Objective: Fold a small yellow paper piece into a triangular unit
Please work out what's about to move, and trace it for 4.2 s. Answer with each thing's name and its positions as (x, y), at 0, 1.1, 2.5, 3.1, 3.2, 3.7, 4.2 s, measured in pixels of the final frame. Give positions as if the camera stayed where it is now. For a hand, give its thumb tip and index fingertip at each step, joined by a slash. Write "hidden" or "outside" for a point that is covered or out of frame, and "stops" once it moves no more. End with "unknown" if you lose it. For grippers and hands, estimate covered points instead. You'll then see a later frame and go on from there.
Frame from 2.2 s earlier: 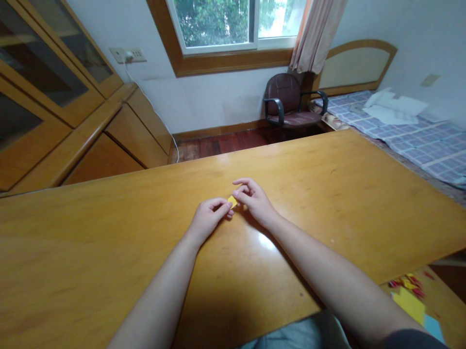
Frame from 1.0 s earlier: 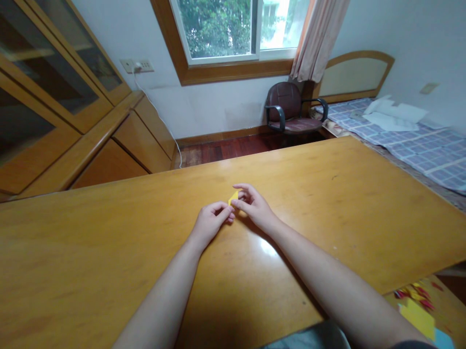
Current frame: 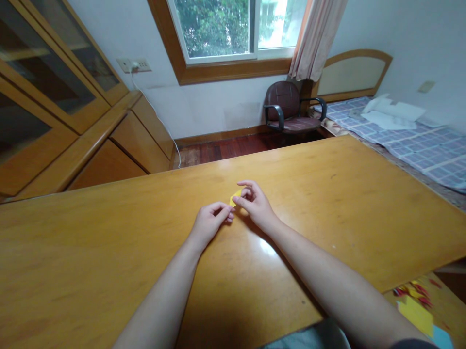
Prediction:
left hand: (232, 207)/(233, 212) (230, 207)/(228, 212) (225, 203)/(224, 199) (226, 202)/(220, 198) (225, 202)/(220, 198) (228, 203)/(224, 198) (230, 205)/(228, 203)
right hand: (235, 198)/(239, 186) (236, 197)/(239, 182) (232, 202)/(231, 198) (233, 203)/(230, 199) (234, 201)/(232, 192) (234, 199)/(234, 199) (233, 201)/(233, 201)

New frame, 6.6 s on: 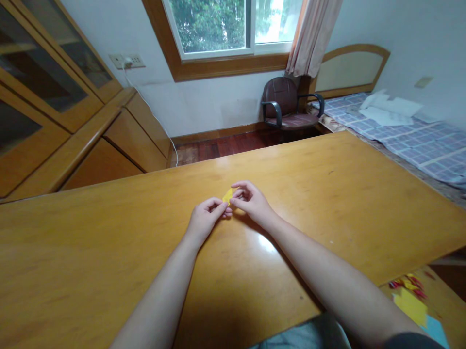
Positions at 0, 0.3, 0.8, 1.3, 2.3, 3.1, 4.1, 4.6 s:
small folded yellow paper: (228, 196) (227, 196) (227, 196) (227, 197) (227, 204) stops

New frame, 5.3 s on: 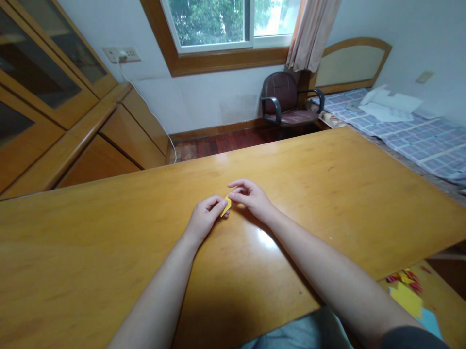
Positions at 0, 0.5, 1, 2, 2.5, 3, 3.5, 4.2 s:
small folded yellow paper: (227, 205) (226, 203) (225, 204) (227, 206) (227, 192) stops
left hand: (228, 202)/(227, 212) (228, 203)/(226, 211) (229, 203)/(227, 211) (230, 204)/(228, 213) (226, 198)/(225, 198) (224, 198)/(224, 192) stops
right hand: (229, 197)/(230, 188) (231, 192)/(230, 184) (228, 200)/(228, 186) (228, 198)/(229, 187) (235, 187)/(235, 182) (229, 196)/(227, 193) (229, 197)/(226, 195) (228, 201)/(225, 202)

